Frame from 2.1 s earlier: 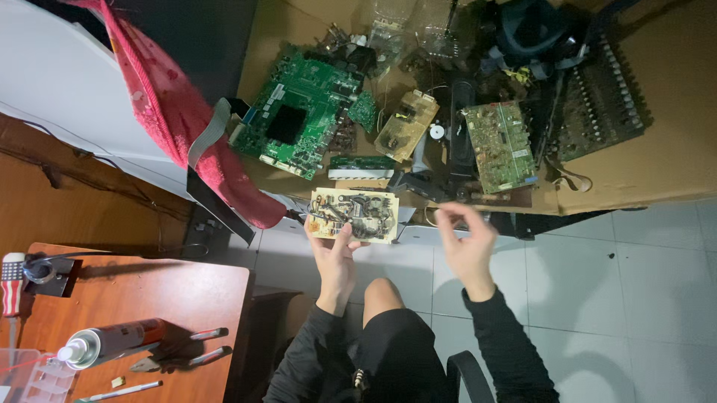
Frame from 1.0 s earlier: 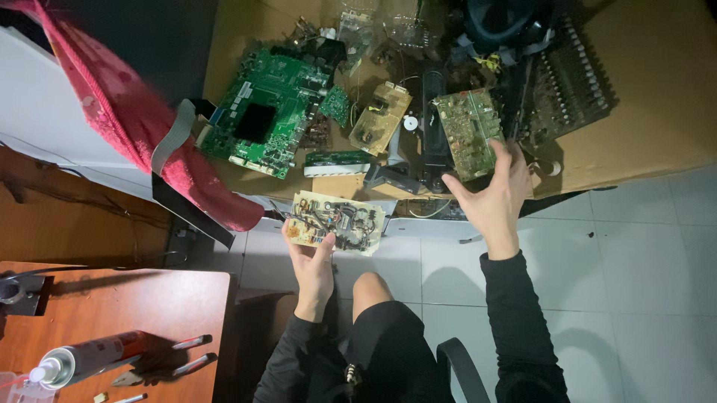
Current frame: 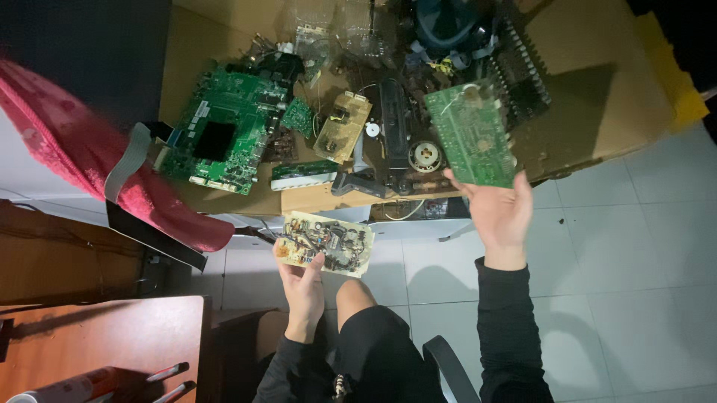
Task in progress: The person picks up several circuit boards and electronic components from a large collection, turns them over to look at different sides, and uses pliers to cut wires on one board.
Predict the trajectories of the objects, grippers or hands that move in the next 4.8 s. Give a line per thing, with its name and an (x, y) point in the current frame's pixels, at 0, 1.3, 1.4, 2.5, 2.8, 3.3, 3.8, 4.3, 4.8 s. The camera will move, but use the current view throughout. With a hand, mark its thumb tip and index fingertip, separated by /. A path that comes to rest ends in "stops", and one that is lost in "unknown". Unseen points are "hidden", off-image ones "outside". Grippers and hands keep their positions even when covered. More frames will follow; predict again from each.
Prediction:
cream circuit board: (325, 244) (324, 235) (323, 232) (326, 231) (329, 231) (328, 229) (327, 225) (328, 228) (321, 235)
olive-green circuit board: (470, 134) (340, 149) (334, 154) stops
long black speaker housing: (393, 125) (393, 125) (393, 125) (412, 91) (365, 71) (337, 86) stops
small circuit board with blue and white knob: (372, 137) (372, 137) (372, 137) (372, 137) (373, 132) (375, 125) (398, 96) (390, 171) (366, 227)
left hand: (325, 254)/(289, 233) (320, 241)/(292, 224) (319, 239)/(291, 222) (319, 239)/(292, 223) (323, 240)/(295, 224) (321, 238)/(294, 222) (320, 233)/(293, 215) (320, 235)/(291, 216) (320, 246)/(292, 226)
right hand: (522, 178)/(498, 158) (322, 200)/(349, 157) (335, 192)/(356, 156) (427, 110)/(429, 120) (348, 105)/(364, 107) (376, 143)/(370, 127) (414, 117)/(411, 99) (405, 206)/(410, 182) (383, 259)/(372, 269)

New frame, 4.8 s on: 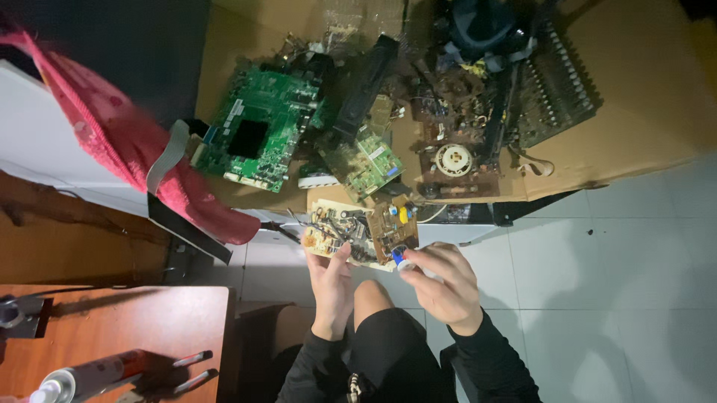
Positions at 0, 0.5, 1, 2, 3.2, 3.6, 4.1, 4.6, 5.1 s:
cream circuit board: (345, 234) (343, 235) (347, 222) (347, 171) (347, 187) (344, 198) (346, 202) (349, 199) (352, 200)
small circuit board with blue and white knob: (393, 228) (389, 238) (407, 225) (413, 225) (447, 203) (430, 186) (409, 155) (408, 138) (408, 138)
left hand: (344, 245)/(317, 223) (344, 250)/(314, 225) (345, 235)/(315, 212) (343, 187)/(310, 172) (341, 207)/(313, 185) (336, 220)/(311, 197) (337, 225)/(316, 204) (339, 222)/(318, 204) (340, 225)/(321, 207)
right hand: (408, 262)/(398, 271) (412, 268)/(402, 277) (423, 261)/(424, 253) (457, 235)/(442, 212) (471, 232)/(475, 214) (430, 209)/(437, 195) (410, 178)/(410, 165) (417, 178)/(416, 165) (460, 203)/(457, 202)

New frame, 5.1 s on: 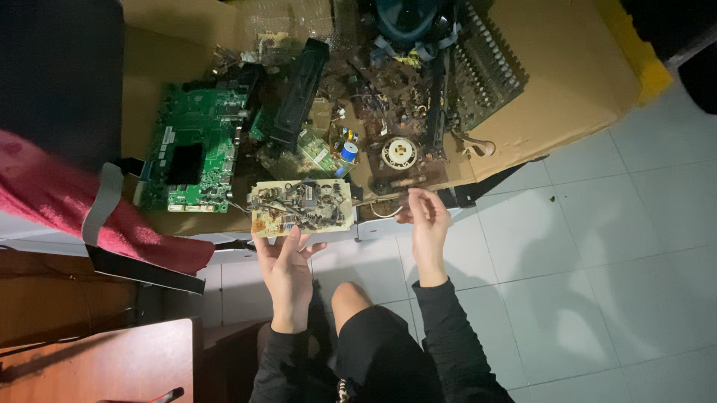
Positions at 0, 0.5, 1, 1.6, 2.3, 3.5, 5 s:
brown radio board with white wheel: (398, 133) (399, 133) (395, 133) (409, 137) (408, 140) (407, 149) (406, 162)
left hand: (294, 235)/(272, 219) (298, 235)/(276, 221) (299, 236)/(278, 222) (297, 234)/(277, 221) (296, 231)/(275, 219) (297, 234)/(278, 220) (305, 222)/(285, 211)
right hand: (412, 194)/(410, 193) (429, 193)/(445, 187) (431, 184)/(430, 186) (452, 182)/(452, 185) (448, 184)/(449, 184) (448, 194)/(451, 197) (446, 212)/(450, 207)

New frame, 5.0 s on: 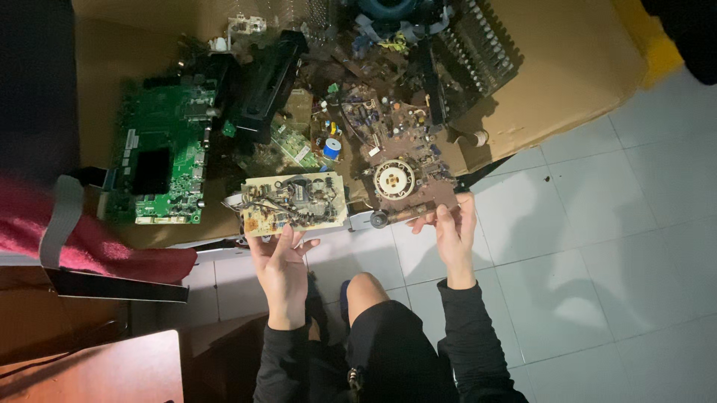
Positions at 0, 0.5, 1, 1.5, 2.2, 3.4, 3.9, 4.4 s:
thin black plastic strip: (430, 83) (430, 83) (430, 83) (430, 83) (442, 100) (373, 139) stops
small brown circuit board with yellow wires: (376, 69) (376, 69) (376, 69) (376, 69) (376, 69) (382, 71) (367, 65) (391, 90)
right hand: (438, 208)/(441, 202) (442, 205)/(448, 201) (435, 199)/(437, 202) (443, 183)/(455, 181) (436, 137)/(442, 131) (384, 90)/(403, 83) (379, 67)/(380, 72) (439, 90)/(445, 125)

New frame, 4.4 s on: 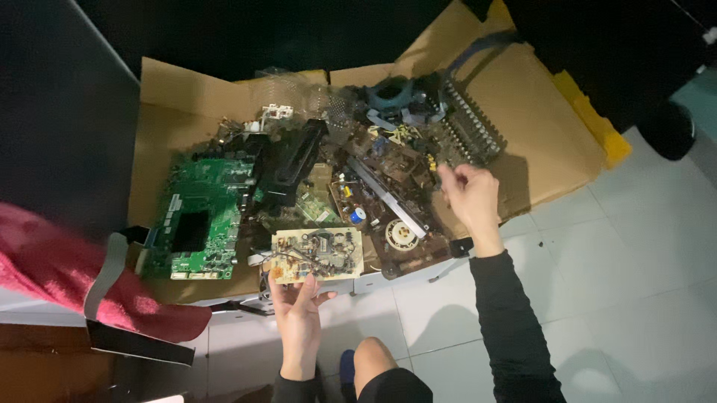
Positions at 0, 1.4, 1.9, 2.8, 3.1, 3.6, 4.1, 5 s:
small brown circuit board with yellow wires: (401, 166) (391, 166) (388, 180) stops
long dark circuit board with rows of knobs: (466, 127) (466, 127) (466, 127) (462, 134) (471, 132) (495, 158) (499, 168) (435, 165)
right hand: (441, 166)/(448, 194) (403, 201)/(418, 162) (451, 189)/(468, 179) (469, 150)/(487, 137) (491, 138)/(502, 128) (523, 168)/(534, 160) (524, 183)/(539, 179) (398, 225)/(409, 209)

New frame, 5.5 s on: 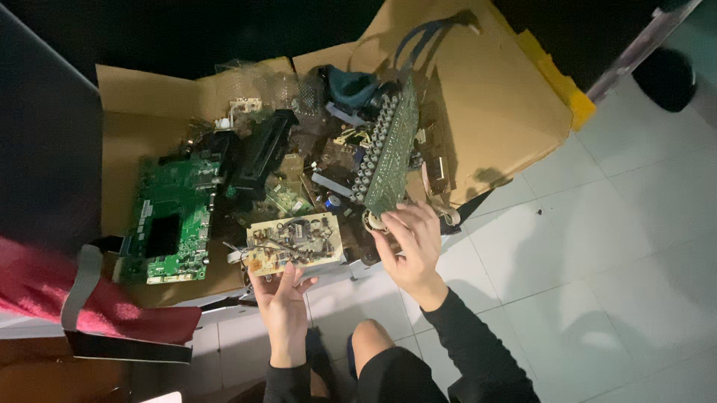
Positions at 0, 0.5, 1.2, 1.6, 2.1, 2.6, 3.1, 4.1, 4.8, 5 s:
cream circuit board: (294, 243) (287, 247) (281, 248) (278, 251) (274, 261) (265, 303) (236, 324) (220, 332) (218, 325) (222, 320)
long dark circuit board with rows of knobs: (388, 146) (407, 149) (453, 151) (447, 146) stops
large green mainboard with ribbon cable: (174, 222) (174, 222) (174, 222) (174, 222) (174, 222) (174, 222) (171, 220) (184, 202) (149, 223) (137, 220)
left hand: (291, 268)/(263, 253) (282, 271)/(255, 256) (278, 272)/(255, 261) (273, 275)/(247, 262) (272, 285)/(246, 275) (260, 328)/(239, 313) (233, 350)/(213, 337) (216, 358)/(196, 345) (215, 351)/(196, 342) (217, 346)/(196, 333)
right hand: (374, 228)/(385, 219) (408, 209)/(435, 191) (479, 203)/(491, 199) (466, 196)/(486, 198) (396, 239)/(401, 239) (292, 262)/(298, 245) (217, 273)/(220, 261) (217, 247)/(230, 229) (185, 259)/(198, 245) (169, 250)/(180, 238)

